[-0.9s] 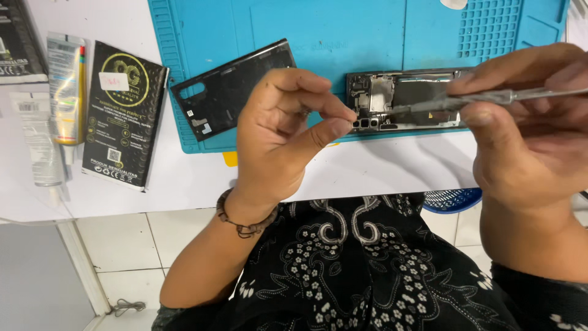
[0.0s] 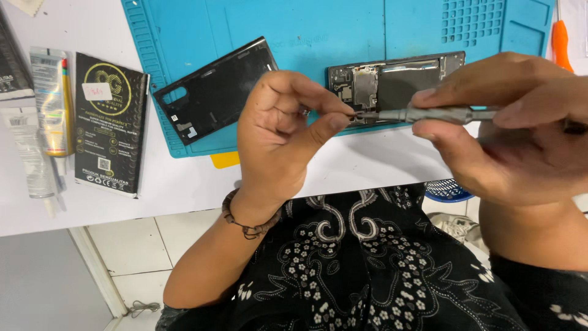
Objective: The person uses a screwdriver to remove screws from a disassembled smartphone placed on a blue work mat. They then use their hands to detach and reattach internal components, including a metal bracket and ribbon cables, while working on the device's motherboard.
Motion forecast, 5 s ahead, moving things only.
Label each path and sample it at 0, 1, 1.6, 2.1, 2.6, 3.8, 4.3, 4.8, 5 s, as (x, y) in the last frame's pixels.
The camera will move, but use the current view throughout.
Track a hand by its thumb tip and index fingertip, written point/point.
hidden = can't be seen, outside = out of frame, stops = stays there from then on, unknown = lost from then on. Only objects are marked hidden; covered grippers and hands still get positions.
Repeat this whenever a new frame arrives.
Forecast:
silver precision screwdriver: (464, 114) (570, 38) (557, 79) (506, 87) (496, 85) (513, 74) (515, 75) (553, 85) (523, 115)
left hand: (342, 120)/(316, 93) (416, 126)/(425, 59) (422, 113)/(421, 85) (415, 120)/(411, 92) (289, 45)/(285, 39) (383, 124)/(378, 99) (390, 126)/(377, 92) (388, 123)/(375, 92) (386, 119)/(375, 89)
right hand: (417, 125)/(506, 113) (517, 56)/outside (513, 85)/(574, 84) (473, 87)/(515, 85) (468, 94)/(508, 93) (454, 72)/(515, 66) (457, 73)/(517, 62) (515, 88)/outside (491, 121)/outside

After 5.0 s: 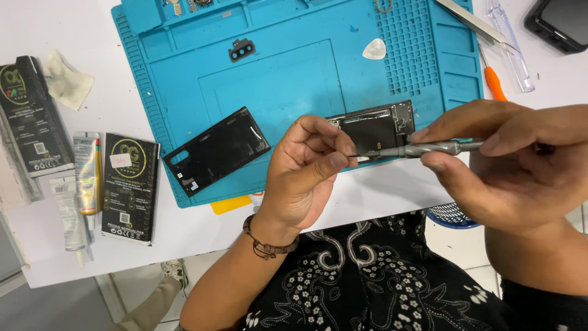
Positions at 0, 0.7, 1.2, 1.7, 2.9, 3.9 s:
silver precision screwdriver: (450, 147) (476, 129) (449, 124) hidden hidden (404, 103)
opened black smartphone: (358, 133) (358, 133) (358, 133) (356, 137) (348, 142) (317, 130)
left hand: (344, 159)/(333, 135) (390, 157)/(383, 125) (342, 158)/(332, 131) (342, 167)/(326, 125) (342, 178)/(330, 144) (278, 103)/(274, 113)
right hand: (429, 153)/(499, 154) (447, 144)/(497, 130) (439, 130)/(465, 116) (421, 128)/(446, 132) (415, 138)/(448, 124) (408, 109)/(410, 87)

